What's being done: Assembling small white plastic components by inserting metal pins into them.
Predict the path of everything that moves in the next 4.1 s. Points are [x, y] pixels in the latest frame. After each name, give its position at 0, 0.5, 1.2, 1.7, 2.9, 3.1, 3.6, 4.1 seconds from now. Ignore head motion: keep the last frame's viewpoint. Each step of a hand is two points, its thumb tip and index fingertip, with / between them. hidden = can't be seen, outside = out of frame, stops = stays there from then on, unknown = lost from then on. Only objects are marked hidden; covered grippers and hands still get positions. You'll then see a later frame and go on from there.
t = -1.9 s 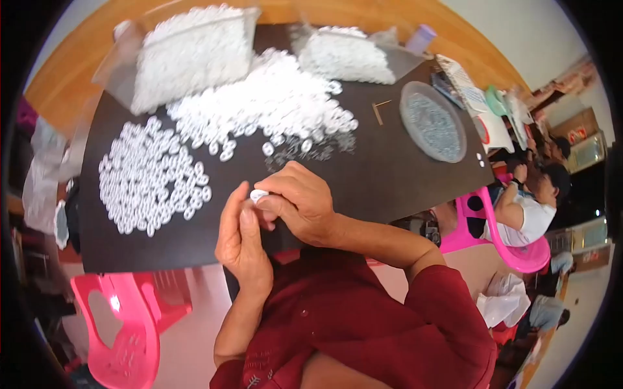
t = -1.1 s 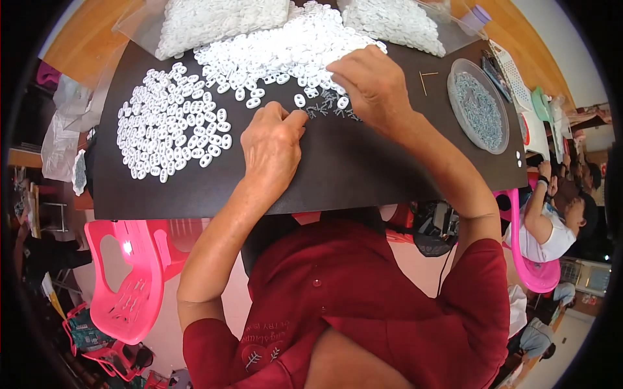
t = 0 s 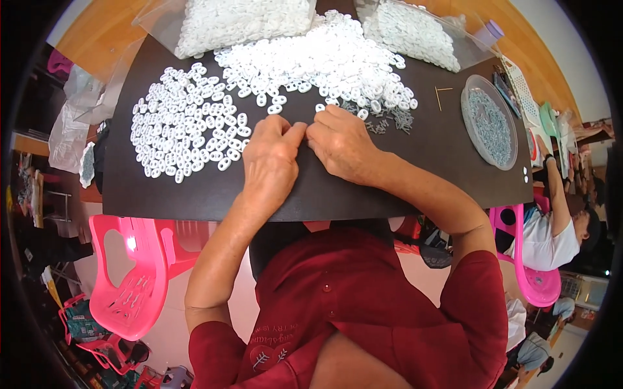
small metal spring pin: hidden hidden [336, 120] [339, 119] [304, 148] [304, 149] [297, 150] [295, 153]
left hand: [290, 142]/[302, 125] [298, 141]/[303, 130] [283, 104]/[291, 94] [284, 99]/[283, 96] [298, 154]/[301, 152] [300, 156]/[304, 154] [288, 155]/[291, 149] [290, 156]/[293, 151]
right hand: [313, 142]/[315, 138] [315, 139]/[319, 138] [342, 122]/[344, 113] [346, 123]/[347, 113] [311, 152]/[310, 138] [309, 153]/[308, 139] [302, 153]/[298, 145] [303, 152]/[299, 149]

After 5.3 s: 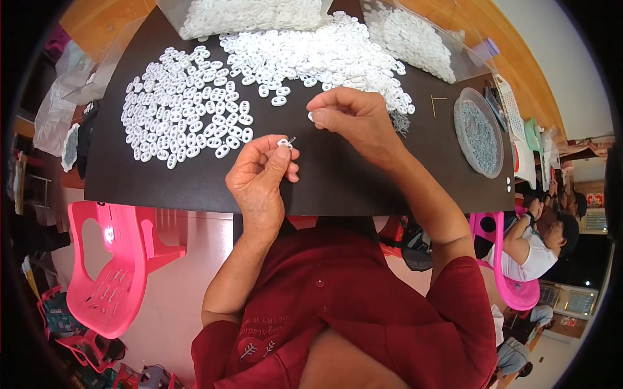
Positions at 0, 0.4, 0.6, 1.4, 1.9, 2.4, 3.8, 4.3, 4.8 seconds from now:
white plastic toggle insert: [284, 144] [283, 146] [285, 152] [289, 157] [285, 159] [285, 155] [279, 153] [285, 151] [287, 150]
white oval two-hole plastic shell: [311, 116] [308, 134] [305, 134] [295, 141] [291, 145] [285, 145] [280, 145] [286, 145] [287, 143]
small metal spring pin: [292, 139] [290, 141] [288, 145] [293, 152] [289, 154] hidden hidden hidden hidden
left hand: [283, 146]/[284, 140] [282, 147]/[281, 138] [283, 152]/[284, 143] [288, 159]/[280, 138] [285, 160]/[277, 139] [285, 155]/[275, 133] [275, 153]/[270, 132] [276, 149]/[279, 132] [278, 148]/[279, 134]
right hand: [316, 119]/[312, 107] [312, 132]/[304, 130] [310, 131]/[301, 128] [300, 136]/[291, 135] [297, 140]/[288, 139] [295, 141]/[287, 140] [291, 160]/[286, 145] [295, 154]/[289, 134] [295, 153]/[291, 133]

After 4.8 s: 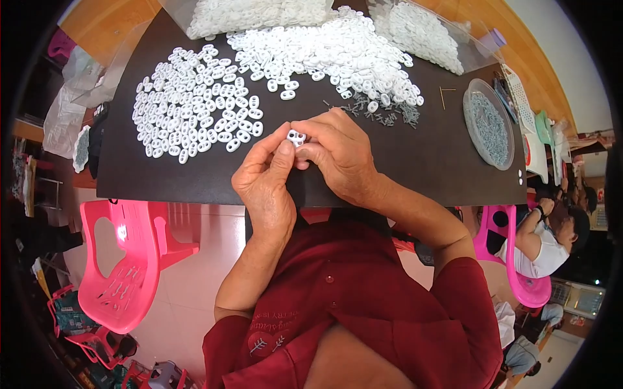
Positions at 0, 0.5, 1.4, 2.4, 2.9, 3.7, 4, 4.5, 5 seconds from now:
white plastic toggle insert: [296, 143] [295, 143] [297, 153] [299, 164] [302, 167] [292, 163] [295, 164] [289, 167] [307, 150]
white oval two-hole plastic shell: [296, 136] [295, 138] [296, 145] [298, 156] [301, 162] [290, 158] [295, 158] [289, 163] [307, 148]
left hand: [286, 141]/[287, 127] [286, 141]/[287, 123] [284, 147]/[285, 132] [283, 159]/[288, 146] [285, 167]/[291, 156] [274, 160]/[284, 150] [274, 165]/[283, 153] [274, 164]/[282, 154] [293, 160]/[294, 137]
right hand: [304, 146]/[299, 126] [305, 145]/[302, 128] [302, 157]/[302, 137] [297, 167]/[306, 145] [300, 168]/[309, 150] [290, 163]/[298, 146] [291, 167]/[301, 146] [286, 166]/[294, 152] [318, 149]/[321, 137]

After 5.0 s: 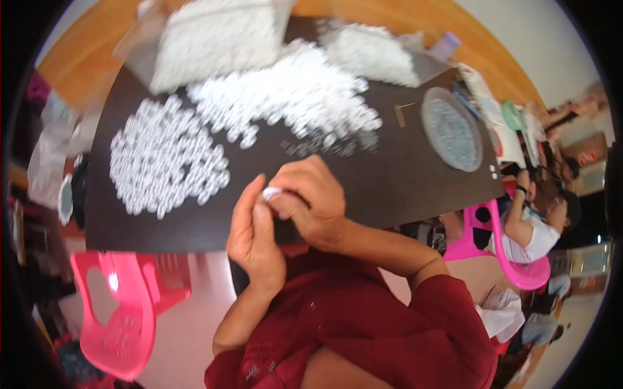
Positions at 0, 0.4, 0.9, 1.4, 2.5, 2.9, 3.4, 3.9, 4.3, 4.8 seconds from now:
white plastic toggle insert: [271, 194] [407, 19] hidden hidden hidden hidden hidden hidden hidden hidden
white oval two-hole plastic shell: [271, 193] [407, 18] hidden hidden hidden hidden hidden hidden hidden hidden
small metal spring pin: hidden hidden hidden hidden [318, 142] [311, 148] [307, 150] [307, 148] [301, 154] [281, 172]
left hand: [259, 205]/[258, 183] [273, 192]/[272, 178] [266, 178]/[268, 170] [238, 157]/[240, 143] [226, 169]/[223, 150] [240, 163]/[234, 143] [220, 129]/[222, 129] [236, 132]/[238, 127] [257, 154]/[255, 148] [267, 175]/[266, 166]
right hand: [281, 192]/[281, 182] [409, 26]/[409, 21] [296, 138]/[301, 136] [285, 138]/[292, 139] [324, 143]/[327, 142] [319, 150]/[324, 147] [314, 149]/[317, 147] [313, 147]/[315, 137] [309, 154]/[306, 147] [290, 175]/[283, 165]

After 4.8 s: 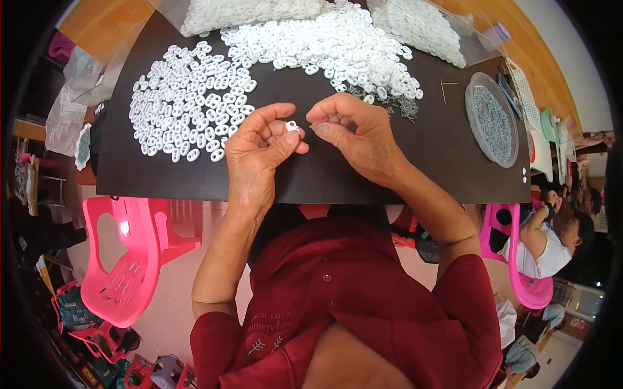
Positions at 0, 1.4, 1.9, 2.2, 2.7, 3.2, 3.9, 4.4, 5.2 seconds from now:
white plastic toggle insert: [292, 126] [288, 143] [286, 141] [286, 143] [290, 139] [283, 133] stops
small metal spring pin: [311, 124] [296, 141] [295, 141] [294, 141] [295, 136] [289, 131] stops
left hand: [295, 125]/[296, 116] [288, 144]/[292, 138] [286, 143]/[290, 138] [287, 144]/[289, 140] [290, 140]/[293, 134] [284, 136]/[290, 131] [287, 135]/[294, 130] [279, 134]/[284, 127] [284, 129]/[289, 127]
right hand: [320, 129]/[314, 117] [303, 140]/[300, 128] unknown

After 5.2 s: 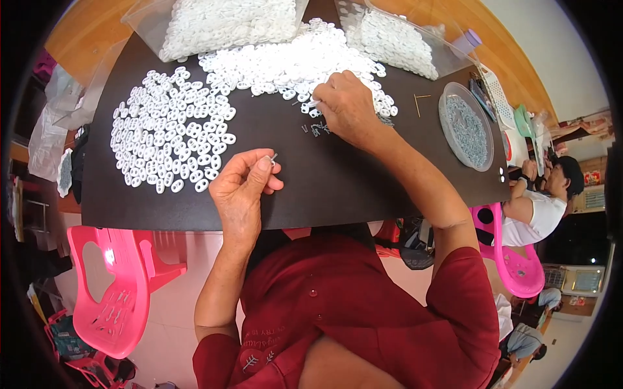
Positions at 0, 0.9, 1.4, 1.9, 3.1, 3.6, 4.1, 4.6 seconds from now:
white oval two-hole plastic shell: [314, 102] [277, 152] [279, 149] [272, 152] [267, 155] [266, 156] stops
left hand: [266, 157]/[270, 154] [259, 157]/[265, 152] [259, 163]/[259, 148] [261, 166]/[258, 147] [255, 162]/[255, 148] [259, 162]/[255, 146] [258, 166]/[254, 150] [257, 165]/[256, 151]
right hand: [322, 102]/[321, 99] [280, 147]/[274, 141] [285, 141]/[278, 139] [276, 147]/[270, 143] [276, 168]/[269, 148] stops

